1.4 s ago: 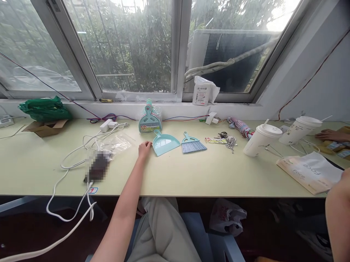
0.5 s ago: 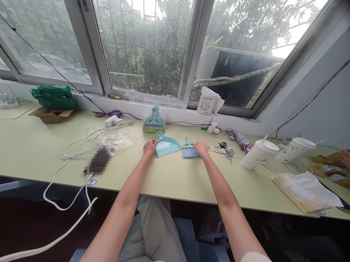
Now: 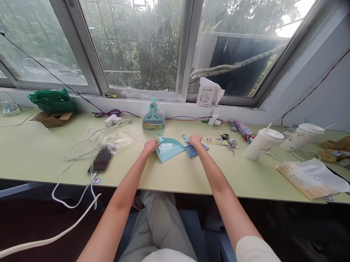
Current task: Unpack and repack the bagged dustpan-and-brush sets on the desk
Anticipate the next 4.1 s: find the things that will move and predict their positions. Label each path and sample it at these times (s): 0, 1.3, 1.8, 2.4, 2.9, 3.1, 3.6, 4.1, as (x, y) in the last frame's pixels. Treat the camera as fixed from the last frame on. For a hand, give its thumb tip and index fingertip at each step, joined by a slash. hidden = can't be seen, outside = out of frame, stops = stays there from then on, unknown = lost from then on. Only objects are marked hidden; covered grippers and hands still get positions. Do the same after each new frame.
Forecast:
teal dustpan: (169, 148) (187, 145) (186, 142) (167, 134) (172, 137) (177, 136) stops
teal brush with blue bristles: (194, 147) (188, 144) (185, 141) (166, 132) (171, 136) (177, 135) stops
colorful label card: (217, 142) (217, 142) (217, 142) (204, 139) (190, 135) (177, 134) (178, 138) (179, 141)
left hand: (159, 144)/(157, 148) (175, 140)/(178, 141) (171, 134)/(171, 129) (160, 135)/(161, 133) (169, 136)/(167, 135) (172, 135)/(173, 136) (174, 140)/(173, 136) (176, 143)/(174, 136)
right hand: (188, 143)/(191, 140) (181, 140)/(181, 140) (181, 135)/(181, 135) (196, 143)/(196, 139) (190, 137)/(187, 135) (178, 143)/(174, 141) (182, 139)/(187, 135) (180, 142)/(182, 140)

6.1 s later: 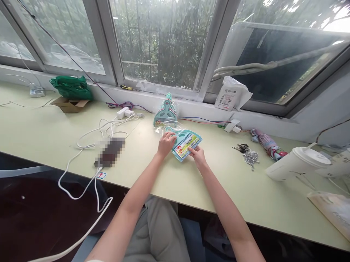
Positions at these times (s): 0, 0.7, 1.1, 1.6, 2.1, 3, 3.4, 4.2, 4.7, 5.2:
teal dustpan: (185, 143) (191, 135) (190, 136) (195, 135) (194, 136) (194, 137) (194, 135) (190, 136) (178, 136) (185, 140)
teal brush with blue bristles: (184, 142) (191, 134) (189, 134) (195, 133) (193, 134) (193, 136) (193, 134) (190, 135) (178, 134) (184, 139)
colorful label card: (187, 146) (193, 142) (192, 142) (197, 141) (196, 141) (194, 144) (196, 140) (191, 142) (180, 140) (185, 146)
clear plastic bag: (168, 130) (180, 129) (181, 130) (192, 131) (193, 135) (193, 137) (193, 137) (189, 138) (178, 136) (184, 140)
left hand: (177, 139)/(179, 139) (184, 139)/(187, 139) (182, 140)/(180, 136) (190, 144)/(188, 138) (190, 144)/(190, 142) (188, 145)/(188, 141) (188, 146)/(191, 145) (185, 144)/(185, 139) (174, 140)/(175, 138) (180, 146)/(181, 143)
right hand: (188, 147)/(190, 145) (194, 144)/(195, 142) (192, 144)/(194, 143) (196, 143)/(199, 141) (196, 143)/(199, 141) (205, 140)/(203, 142) (196, 143)/(199, 140) (193, 145)/(196, 142) (194, 148)/(193, 140) (195, 146)/(198, 143)

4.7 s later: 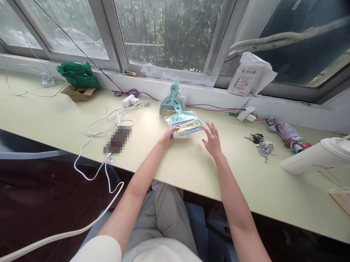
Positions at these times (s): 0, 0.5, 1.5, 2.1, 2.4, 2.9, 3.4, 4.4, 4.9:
teal dustpan: (184, 124) (191, 128) (171, 110) (172, 106) (171, 107) (171, 107) (171, 107) (195, 126) (197, 127)
teal brush with blue bristles: (184, 122) (191, 127) (171, 109) (172, 105) (171, 107) (171, 107) (171, 106) (194, 125) (196, 126)
colorful label card: (186, 128) (191, 134) (171, 117) (171, 113) (171, 114) (171, 114) (170, 113) (200, 131) (202, 131)
clear plastic bag: (184, 124) (190, 128) (171, 110) (172, 106) (171, 107) (171, 107) (171, 107) (193, 127) (195, 128)
left hand: (180, 128)/(181, 126) (186, 135)/(187, 131) (162, 118)/(160, 113) (162, 113)/(157, 105) (160, 118)/(153, 111) (158, 128)/(159, 124) (161, 111)/(158, 108) (188, 133)/(186, 123) (183, 125)/(184, 122)
right hand: (201, 137)/(201, 128) (202, 135)/(205, 131) (179, 117)/(184, 110) (178, 113)/(186, 104) (183, 120)/(190, 113) (182, 135)/(179, 131) (181, 134)/(178, 130) (206, 131)/(204, 132) (202, 133)/(206, 129)

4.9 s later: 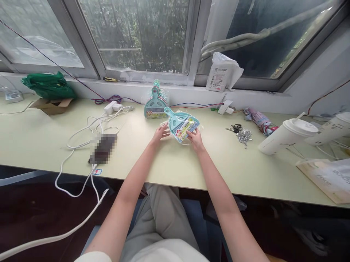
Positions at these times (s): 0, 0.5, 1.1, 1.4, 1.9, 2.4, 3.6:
teal dustpan: (182, 126) (189, 122) (172, 128) (169, 126) (171, 132) (164, 131) (188, 135)
teal brush with blue bristles: (181, 125) (188, 121) (172, 128) (168, 126) (170, 130) (194, 137) (187, 133)
colorful label card: (186, 130) (194, 126) (181, 134) (214, 132) (219, 135) stops
clear plastic bag: (180, 127) (134, 118) (124, 127) stops
left hand: (168, 126)/(169, 123) (140, 119)/(140, 118) (166, 127)/(167, 128) (162, 125)/(162, 125) (164, 124)/(169, 125) (154, 129)/(155, 131) (173, 132)/(174, 132)
right hand: (186, 131)/(190, 127) (194, 129)/(196, 125) (182, 133)/(183, 135) (202, 126)/(198, 131) (175, 123)/(176, 126) (198, 127)/(197, 129) (182, 130)/(180, 124)

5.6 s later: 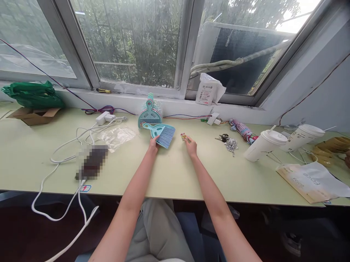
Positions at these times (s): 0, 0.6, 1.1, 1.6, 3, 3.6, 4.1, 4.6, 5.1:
teal dustpan: (162, 135) (171, 137) (179, 138) (176, 139) (175, 139) (179, 135) (177, 136) (179, 133) (175, 135)
teal brush with blue bristles: (162, 134) (170, 136) (178, 137) (175, 138) (174, 137) (178, 134) (177, 134) (179, 132) (174, 134)
colorful label card: (186, 138) (174, 139) (183, 140) (180, 139) (179, 140) (182, 139) (180, 139) (183, 137) (179, 138)
clear plastic bag: (119, 138) (119, 138) (119, 138) (123, 140) (159, 126) (169, 128) (168, 128) (171, 128) (166, 129)
left hand: (159, 135)/(157, 132) (171, 141)/(168, 135) (147, 134)/(142, 130) (131, 146)/(127, 144) (159, 136)/(160, 137) (171, 136)/(172, 134) (171, 140)/(167, 133) (172, 137)/(162, 129) (170, 139)/(172, 137)
right hand: (186, 139)/(184, 136) (173, 142)/(179, 133) (181, 141)/(185, 139) (179, 142)/(182, 139) (178, 141)/(181, 139) (181, 140)/(183, 139) (178, 141)/(181, 140) (180, 139)/(183, 138) (176, 141)/(178, 140)

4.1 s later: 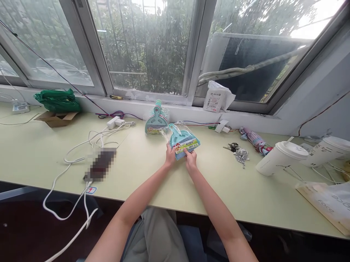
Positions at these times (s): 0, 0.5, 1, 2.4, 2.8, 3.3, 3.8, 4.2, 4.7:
teal dustpan: (183, 142) (185, 140) (181, 142) (175, 145) stops
teal brush with blue bristles: (183, 140) (185, 138) (180, 140) (174, 143) stops
colorful label card: (186, 146) (189, 144) (184, 145) (181, 145) stops
clear plastic bag: (174, 134) (177, 134) (173, 135) (168, 143) (166, 145) (165, 147) (168, 146) (170, 141) (169, 147)
left hand: (177, 146)/(173, 139) (178, 144)/(168, 135) (176, 145)/(178, 143) (180, 148)/(183, 139) (177, 146)/(178, 137) (176, 147)/(175, 137) (180, 149)/(184, 140) (179, 141)/(174, 139) (176, 144)/(179, 137)
right hand: (184, 147)/(187, 147) (186, 146)/(189, 145) (182, 148)/(184, 146) (180, 150)/(180, 150) (178, 151)/(179, 150) (178, 151)/(178, 150) (180, 151)/(180, 150) stops

